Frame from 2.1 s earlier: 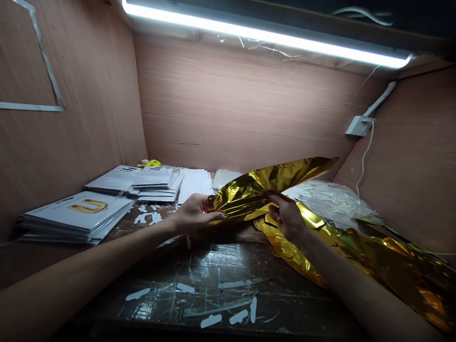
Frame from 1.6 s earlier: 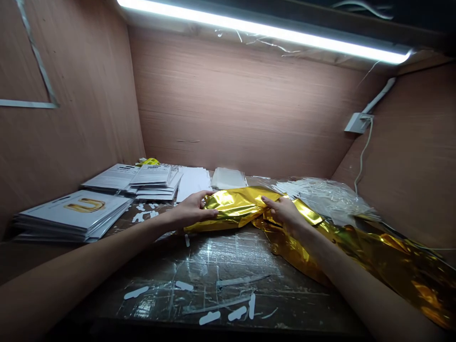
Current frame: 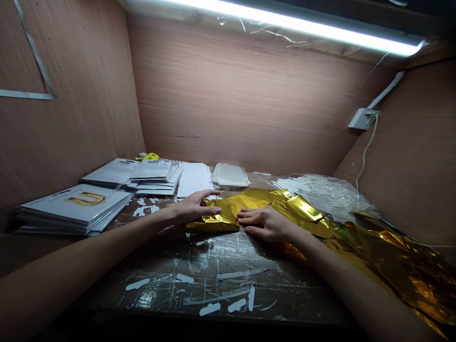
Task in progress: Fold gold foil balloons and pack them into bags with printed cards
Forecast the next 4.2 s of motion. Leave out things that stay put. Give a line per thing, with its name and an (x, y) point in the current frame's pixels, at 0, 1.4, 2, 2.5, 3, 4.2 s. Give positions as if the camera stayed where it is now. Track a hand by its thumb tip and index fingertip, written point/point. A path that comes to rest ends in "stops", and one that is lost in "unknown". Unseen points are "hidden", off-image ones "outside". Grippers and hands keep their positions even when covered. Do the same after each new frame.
right hand: (247, 232)/(235, 223) (246, 232)/(236, 226) (246, 229)/(238, 226) (247, 229)/(239, 228) (246, 229)/(238, 227) (254, 190)/(239, 204)

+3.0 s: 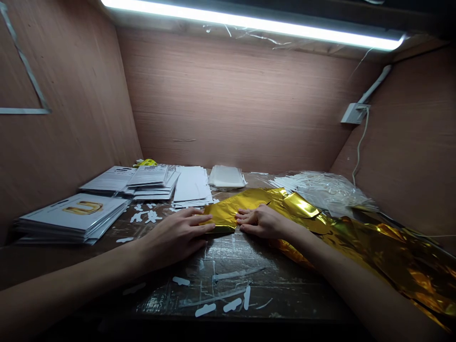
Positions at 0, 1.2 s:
left hand: (205, 237)/(217, 228) (215, 219)/(220, 218)
right hand: (242, 229)/(234, 228) (247, 190)/(233, 205)

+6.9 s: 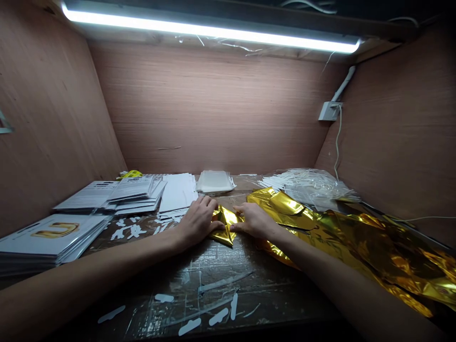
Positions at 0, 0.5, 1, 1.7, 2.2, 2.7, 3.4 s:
gold foil balloon: (224, 225) (224, 226) (216, 234) (215, 233) (217, 235) (213, 238) (213, 223)
left hand: (223, 225)/(217, 215) (209, 234)/(228, 231) (203, 238)/(222, 241) (201, 230)/(206, 241) (195, 244)/(213, 241) (192, 242)/(210, 241) (163, 211)/(158, 219)
right hand: (229, 229)/(233, 218) (230, 225)/(230, 225) (226, 229)/(214, 228) (225, 242)/(209, 244) (239, 232)/(210, 228) (222, 236)/(214, 238) (227, 219)/(223, 221)

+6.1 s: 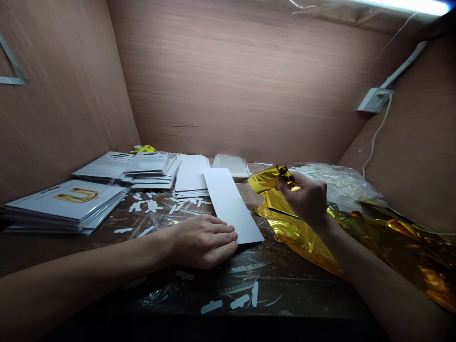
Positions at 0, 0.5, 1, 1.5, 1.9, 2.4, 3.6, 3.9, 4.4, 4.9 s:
gold foil balloon: (268, 179) (233, 222) (233, 222) (234, 224) (234, 223) (235, 223) hidden hidden hidden hidden
white printed folding card: (231, 205) (225, 200) (225, 200) (225, 200) (225, 200) (227, 202) (235, 224) (234, 224) (225, 197) (229, 187)
left hand: (234, 248)/(238, 255) (235, 239)/(236, 213) (240, 244)/(236, 216) (235, 234)/(235, 216) (240, 238)/(235, 220) (238, 239)/(232, 218) (227, 207)/(210, 216) (219, 198)/(216, 192) (212, 181)/(214, 184) (210, 175)/(211, 178)
right hand: (280, 179)/(280, 181) (242, 234)/(251, 241) (242, 239)/(241, 240) (243, 229)/(235, 238) (242, 230)/(227, 230) (232, 197)/(231, 178) (242, 217)/(229, 192) (239, 215)/(231, 198) (238, 200)/(231, 189) (241, 210)/(238, 208)

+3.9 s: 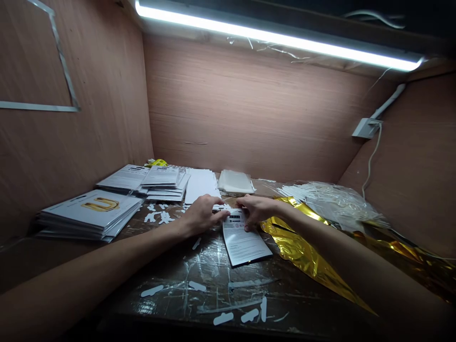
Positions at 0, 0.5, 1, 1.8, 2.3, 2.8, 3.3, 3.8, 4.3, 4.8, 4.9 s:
white printed folding card: (244, 237) (238, 211) (243, 202) (241, 209) (248, 200) (281, 177) (285, 179) (277, 190) (252, 206) (254, 201) (256, 199)
clear plastic bag: (236, 181) (236, 181) (236, 181) (236, 181) (236, 181) (236, 181) (239, 180) (233, 168) (220, 175) (218, 172) (217, 172)
left hand: (230, 212)/(226, 206) (225, 196)/(225, 198) (225, 191)/(223, 193) (221, 200)/(224, 194) (221, 197)/(226, 202) (235, 184)/(233, 192) (234, 184)/(228, 178) (230, 167)/(231, 169) (220, 186)/(220, 183) (224, 188)/(228, 184) (224, 187)/(227, 184)
right hand: (247, 230)/(239, 213) (249, 215)/(241, 204) (252, 225)/(248, 222) (249, 215)/(258, 229) (259, 206)/(265, 219) (282, 187)/(283, 199) (282, 186)/(282, 203) (271, 195)/(275, 204) (254, 210)/(261, 218) (260, 205)/(265, 216) (263, 202)/(267, 213)

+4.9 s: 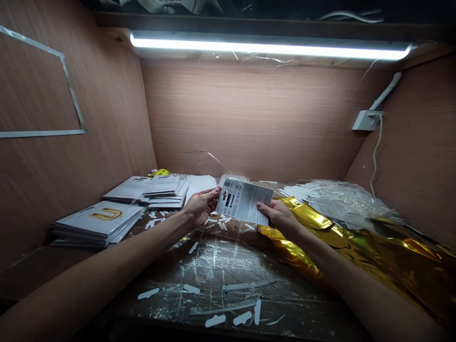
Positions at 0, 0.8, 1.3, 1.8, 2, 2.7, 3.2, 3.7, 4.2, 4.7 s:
white printed folding card: (244, 201) (247, 197) (256, 193) (258, 192) (254, 193) (244, 199) (245, 198) (242, 198) (236, 199) (229, 197)
clear plastic bag: (210, 178) (210, 178) (212, 177) (210, 179) (210, 180) (203, 181) (202, 179) (207, 180) (212, 181) (215, 187)
left hand: (218, 192)/(221, 189) (219, 192)/(224, 190) (221, 193)/(227, 192) (221, 194)/(227, 192) (223, 196)/(228, 193) (223, 190)/(224, 189) (223, 187)/(223, 187) (225, 189)/(224, 189) (231, 195)/(231, 196) (237, 202)/(233, 200)
right hand: (255, 204)/(261, 214) (261, 198)/(263, 208) (268, 194)/(270, 202) (272, 193)/(274, 202) (267, 196)/(266, 204) (253, 204)/(259, 218) (255, 206)/(263, 220) (252, 204)/(256, 219) (250, 204)/(252, 218) (246, 208)/(247, 220)

